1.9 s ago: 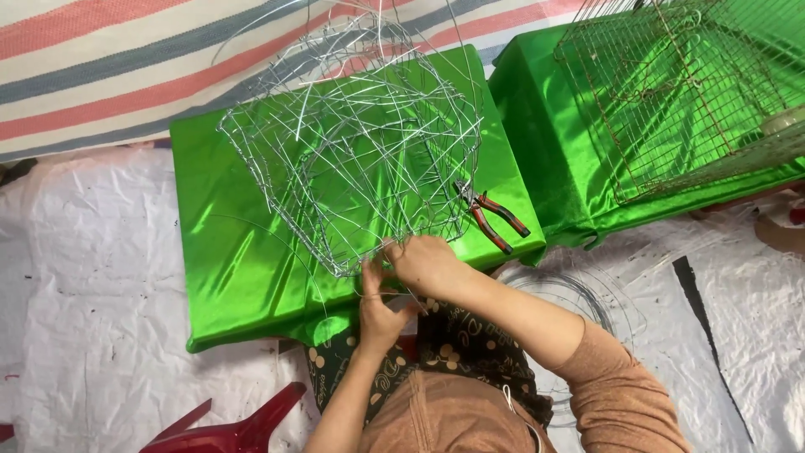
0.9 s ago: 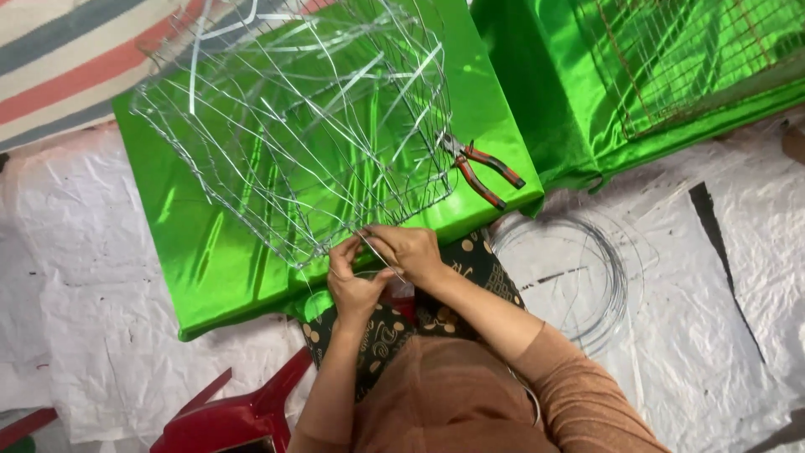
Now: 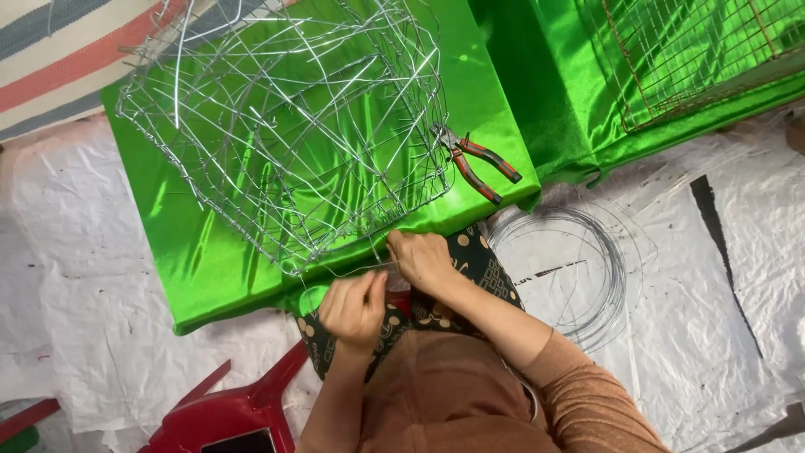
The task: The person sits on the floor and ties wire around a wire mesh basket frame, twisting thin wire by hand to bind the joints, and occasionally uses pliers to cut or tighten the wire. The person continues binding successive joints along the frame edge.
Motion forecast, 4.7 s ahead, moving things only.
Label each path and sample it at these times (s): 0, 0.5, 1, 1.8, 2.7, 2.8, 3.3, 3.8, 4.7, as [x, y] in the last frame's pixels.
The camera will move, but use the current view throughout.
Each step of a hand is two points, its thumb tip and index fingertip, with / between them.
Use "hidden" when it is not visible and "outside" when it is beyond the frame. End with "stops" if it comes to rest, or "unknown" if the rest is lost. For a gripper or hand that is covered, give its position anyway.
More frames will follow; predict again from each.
silver wire mesh basket frame: [289, 120] [293, 106] [300, 99] [296, 112] [282, 89] [284, 84] [287, 69] [289, 69] [284, 78]
thin binding wire strand: [352, 267] [349, 246] [368, 244] [357, 271] [325, 247] [328, 247] [334, 228] stops
left hand: [383, 270]/[376, 274] [349, 255]/[345, 288] [390, 245]/[344, 222] [359, 233]/[359, 235] [324, 207]/[329, 213] [324, 207]/[330, 213] [341, 193]/[340, 197] [350, 206]/[350, 200] [343, 208]/[314, 188]
right hand: [391, 241]/[401, 251] [392, 241]/[399, 250] [396, 246]/[403, 254] [364, 250]/[368, 244] [364, 213]/[321, 199] [362, 217]/[322, 205] [373, 231]/[372, 217] [364, 201]/[335, 172] [364, 204]/[331, 184]

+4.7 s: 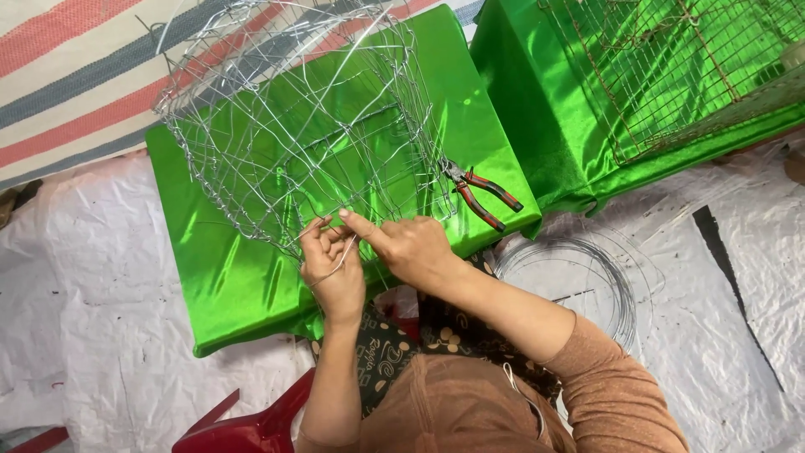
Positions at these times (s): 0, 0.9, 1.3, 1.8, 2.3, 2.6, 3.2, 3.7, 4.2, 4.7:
silver wire mesh basket frame: [304, 120] [311, 120] [308, 119] [307, 131] [314, 138] [324, 136] stops
thin binding wire strand: [345, 255] [357, 259] [362, 258] [384, 272] [364, 253] [363, 261] [374, 277] [380, 257] [364, 272] [365, 261]
left hand: [353, 233]/[328, 215] [365, 230]/[364, 221] [362, 230]/[363, 220] [365, 239]/[368, 234] [379, 241]/[381, 240] [377, 247]/[380, 245] [379, 248]/[382, 245] [386, 248]/[376, 225] [384, 293]/[381, 278] [372, 288]/[367, 294]
right hand: [372, 229]/[343, 210] [379, 301]/[374, 267] [369, 299]/[370, 291] [456, 308]/[445, 341] [404, 211]/[417, 258] [386, 252]/[393, 288] [380, 278]/[380, 278] [376, 251]/[377, 256] [383, 257]/[378, 249] [376, 252]/[376, 246]

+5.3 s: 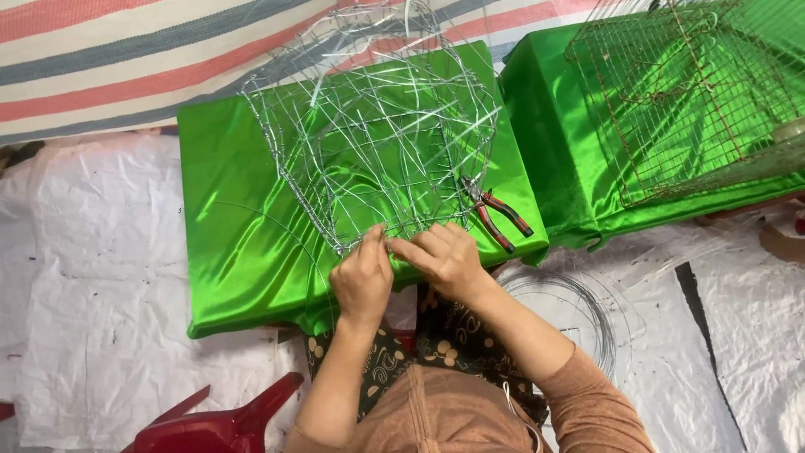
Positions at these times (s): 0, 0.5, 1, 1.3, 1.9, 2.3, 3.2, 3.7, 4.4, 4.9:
thin binding wire strand: [384, 244] [390, 236] [398, 239] [401, 240] [414, 241] [418, 242] [407, 254] [412, 286] [384, 254] [380, 239]
left hand: [377, 236]/[377, 225] [390, 239]/[385, 225] [398, 237]/[384, 218] [401, 236]/[385, 218] [404, 240]/[401, 237] [404, 250]/[409, 250] [392, 236]/[372, 229] [378, 235]/[379, 237] [380, 275]/[376, 253] [385, 261]/[377, 230]
right hand: [396, 250]/[396, 242] [399, 232]/[398, 226] [396, 238]/[399, 236] [397, 237]/[399, 235] [426, 242]/[419, 241] [427, 216]/[428, 215] [410, 259]/[419, 253] [411, 320]/[424, 328] [385, 247]/[394, 240] [376, 229]/[387, 229]

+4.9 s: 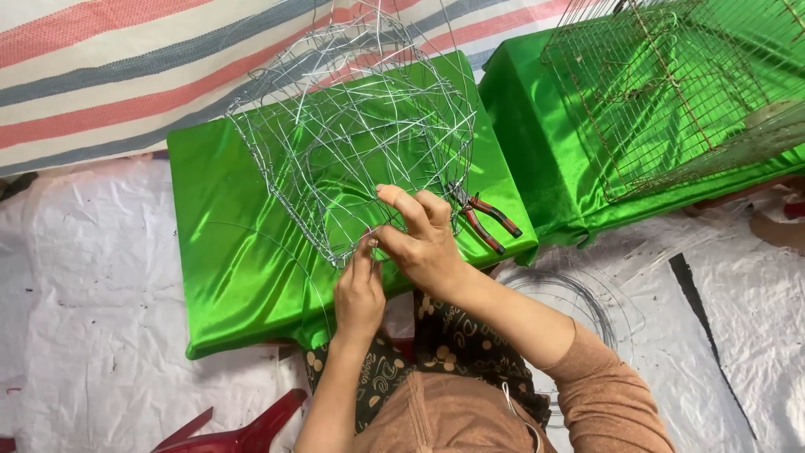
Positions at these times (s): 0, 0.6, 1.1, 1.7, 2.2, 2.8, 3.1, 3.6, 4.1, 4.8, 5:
silver wire mesh basket frame: [356, 138] [354, 145] [347, 152] [350, 150] [354, 148] [352, 152] [354, 151] [348, 148] [348, 151] [349, 158] [350, 159]
thin binding wire strand: [371, 242] [376, 249] [383, 262] [387, 267] [374, 254] [373, 255] [380, 272] [406, 286] [382, 273] [384, 278] [389, 277]
left hand: [378, 264]/[369, 234] [376, 269]/[362, 233] [379, 265]/[370, 248] [376, 253]/[368, 253] [369, 249]/[372, 258] [369, 254]/[375, 255] [370, 249]/[372, 251] [364, 248]/[364, 248] [365, 252]/[369, 258] [371, 260]/[372, 256] [369, 264]/[373, 257]
right hand: [365, 231]/[376, 231] [379, 245]/[383, 251] [395, 268]/[399, 276] [398, 288]/[414, 294] [395, 265]/[376, 249] [392, 262]/[368, 241] [385, 288]/[382, 275] [411, 322]/[413, 318] [410, 298]/[401, 319] [398, 323]/[394, 315] [428, 331]/[411, 331]

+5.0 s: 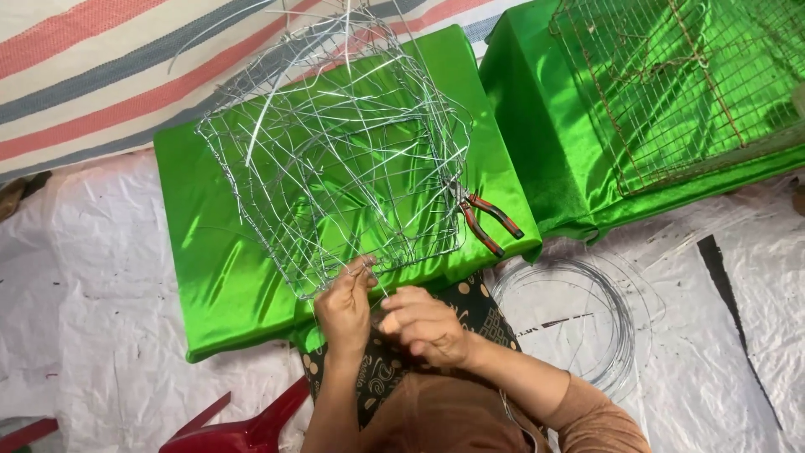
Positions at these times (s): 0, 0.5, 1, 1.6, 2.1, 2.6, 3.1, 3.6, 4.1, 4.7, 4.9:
silver wire mesh basket frame: [336, 157] [343, 155] [356, 155] [360, 160] [356, 159] [353, 157] [350, 155] [324, 167] [323, 170] [326, 170] [330, 163]
thin binding wire strand: [380, 287] [366, 273] [397, 291] [383, 304] [391, 282] [375, 277] [375, 272] [354, 284] [341, 276] [359, 313] [366, 309]
left hand: [361, 270]/[365, 262] [368, 274]/[375, 269] [374, 264]/[379, 252] [380, 274]/[386, 269] [384, 270]/[385, 256] [389, 269]/[392, 264] [381, 270]/[385, 268] [359, 276]/[341, 268] [330, 286]/[342, 274] [340, 273]/[349, 279] [343, 266]/[357, 273]
right hand: [416, 354]/[403, 347] [340, 326]/[321, 321] [372, 280]/[378, 285] [356, 291]/[362, 290] [376, 294]/[390, 292] [365, 298]/[370, 301] [358, 279]/[366, 284] [353, 303]/[358, 302] [335, 294]/[346, 289] [484, 229]/[487, 236] [490, 235]/[499, 227]

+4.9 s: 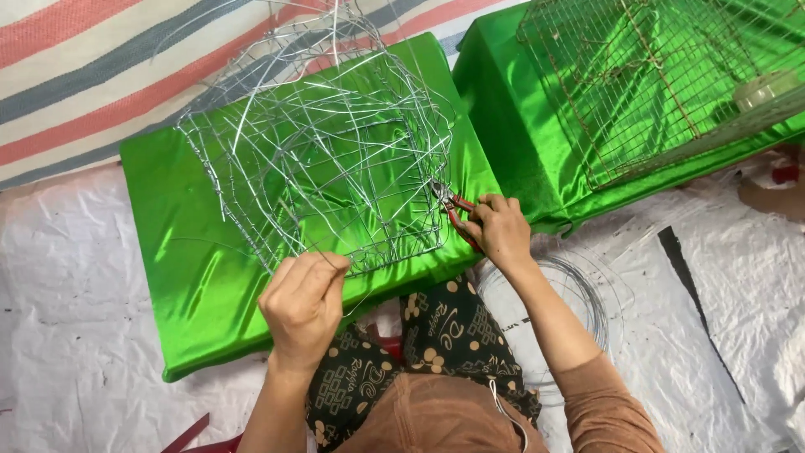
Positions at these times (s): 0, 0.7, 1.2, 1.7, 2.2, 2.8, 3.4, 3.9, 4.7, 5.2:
silver wire mesh basket frame: [320, 154] [314, 159] [321, 155] [322, 154] [322, 153] [316, 151] [317, 151] [311, 143] [304, 137] [305, 136]
red and black pliers: [460, 210] [518, 232] [404, 307] [403, 269] [396, 237] [399, 272] [388, 265] [383, 250] [386, 235] [378, 235]
thin binding wire strand: [360, 296] [336, 267] [331, 268] [351, 260] [336, 228] [344, 254] [347, 260] [330, 234] [319, 222] [317, 220]
left hand: [335, 255]/[350, 261] [339, 262]/[326, 263] [323, 265]/[322, 276] [346, 254]/[337, 255] [329, 239]/[316, 216] [323, 249]/[324, 246] [330, 249]/[327, 250] [325, 236]/[317, 227] [322, 234]/[304, 209] [317, 232]/[300, 206]
right hand: [467, 228]/[475, 219] [524, 246]/[517, 238] [427, 342]/[393, 325] [412, 271]/[407, 264] [426, 243]/[398, 217] [432, 315]/[408, 279] [394, 268]/[396, 269] [407, 248]/[395, 235] [440, 237]/[430, 213] [448, 237]/[392, 187]

